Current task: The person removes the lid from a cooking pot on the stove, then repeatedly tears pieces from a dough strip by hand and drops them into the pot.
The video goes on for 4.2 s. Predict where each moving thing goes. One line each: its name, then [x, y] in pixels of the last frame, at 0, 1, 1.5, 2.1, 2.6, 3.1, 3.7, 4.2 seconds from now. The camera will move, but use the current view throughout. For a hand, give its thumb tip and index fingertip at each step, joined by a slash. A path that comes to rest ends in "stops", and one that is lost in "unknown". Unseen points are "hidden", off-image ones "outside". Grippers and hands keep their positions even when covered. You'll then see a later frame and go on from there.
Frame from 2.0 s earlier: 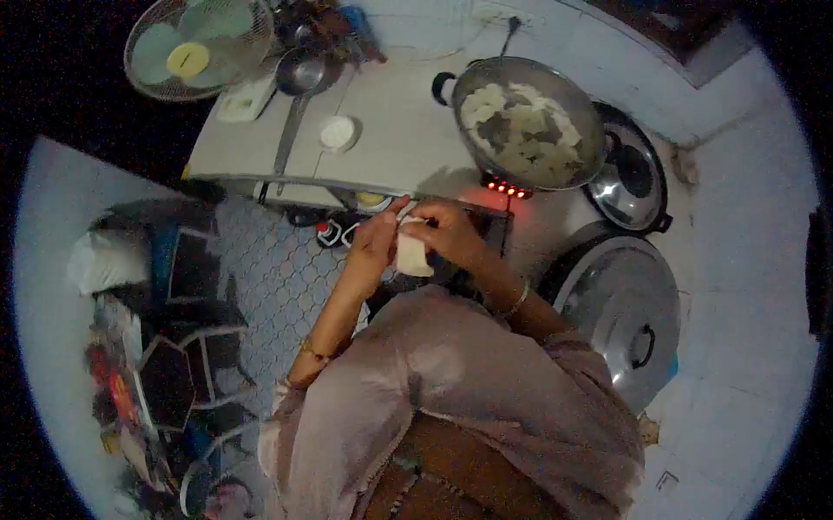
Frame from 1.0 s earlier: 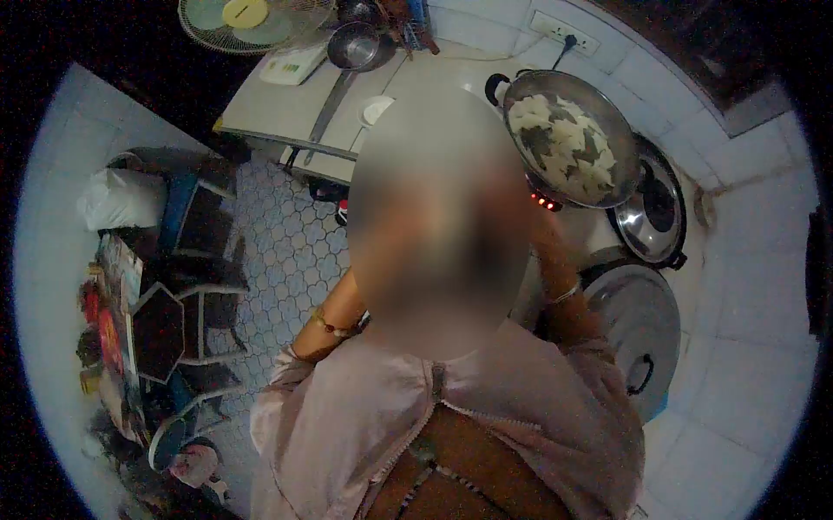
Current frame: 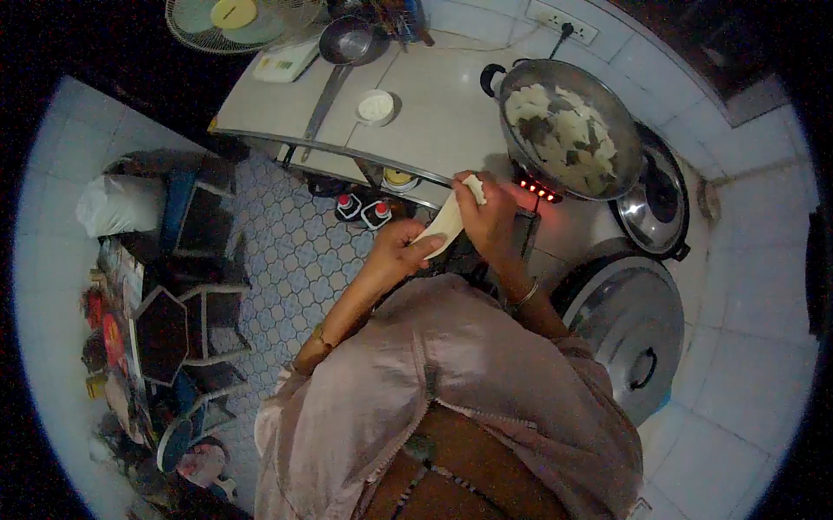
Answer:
pale dough strip: [449, 221] [457, 212] [424, 248] [427, 246] [423, 234] [436, 233] [436, 233] [428, 232]
left hand: [441, 239]/[435, 249] [379, 253]/[389, 244] [426, 234]/[425, 227] [438, 236]/[435, 237] [422, 215]/[419, 233] [433, 202]/[444, 188] [441, 246]/[438, 249] [427, 216]/[432, 229]
right hand: [457, 186]/[462, 178] [496, 166]/[483, 165] [428, 211]/[424, 203] [442, 219]/[437, 211] [581, 146]/[583, 131] [436, 213]/[430, 211] [436, 223]/[441, 216] [567, 137]/[569, 126]

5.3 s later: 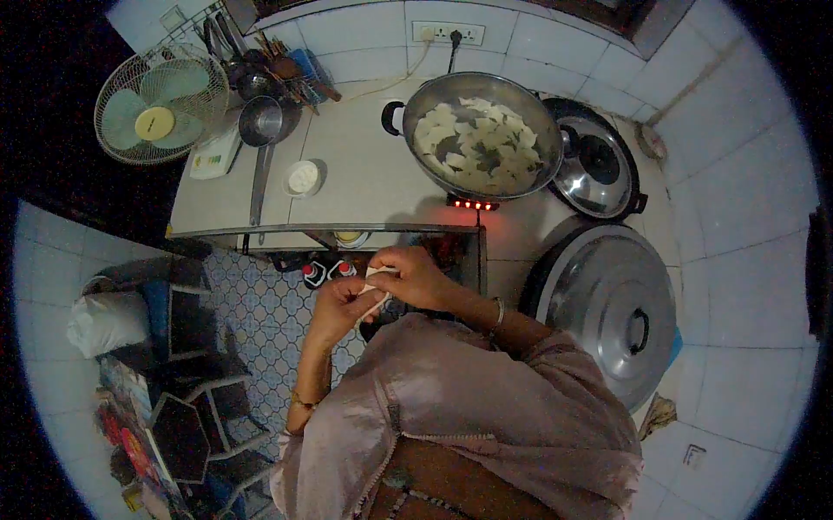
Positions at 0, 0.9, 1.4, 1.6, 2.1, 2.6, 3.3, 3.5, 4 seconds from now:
left hand: [377, 292]/[377, 293] [359, 261]/[375, 254] [378, 289]/[381, 285] [383, 303]/[384, 303] [364, 273]/[375, 263] [367, 272]/[371, 255] [354, 275]/[371, 269] [363, 274]/[363, 245] [373, 283]/[375, 275]
right hand: [372, 280]/[373, 272] [381, 276]/[373, 265] [371, 283]/[368, 272] [387, 264]/[383, 257] [433, 188]/[430, 171] [373, 269]/[374, 261] [471, 154]/[470, 132] [397, 246]/[389, 226] [367, 271]/[361, 265]

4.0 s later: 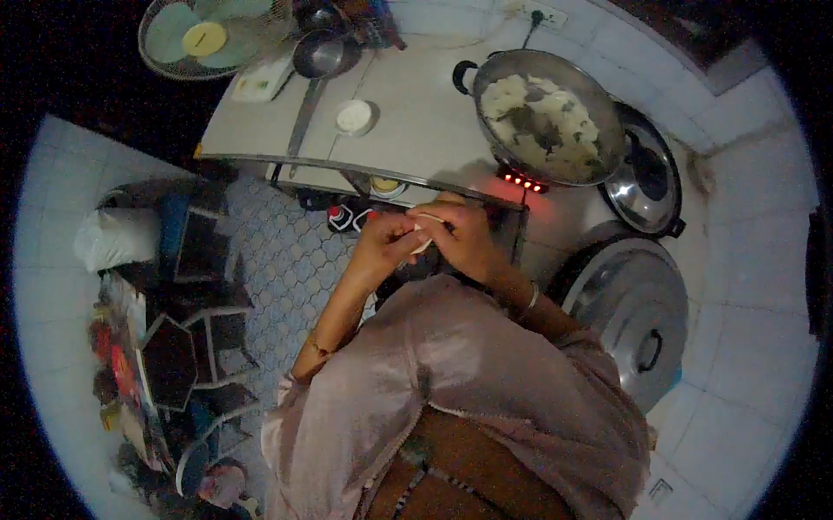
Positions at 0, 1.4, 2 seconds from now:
pale dough strip: [423, 235] [430, 217] hidden
left hand: [423, 234]/[425, 227] [415, 218]/[422, 210] [354, 255]/[362, 245]
right hand: [422, 220]/[415, 212] [448, 213]/[446, 212] [544, 130]/[541, 122]

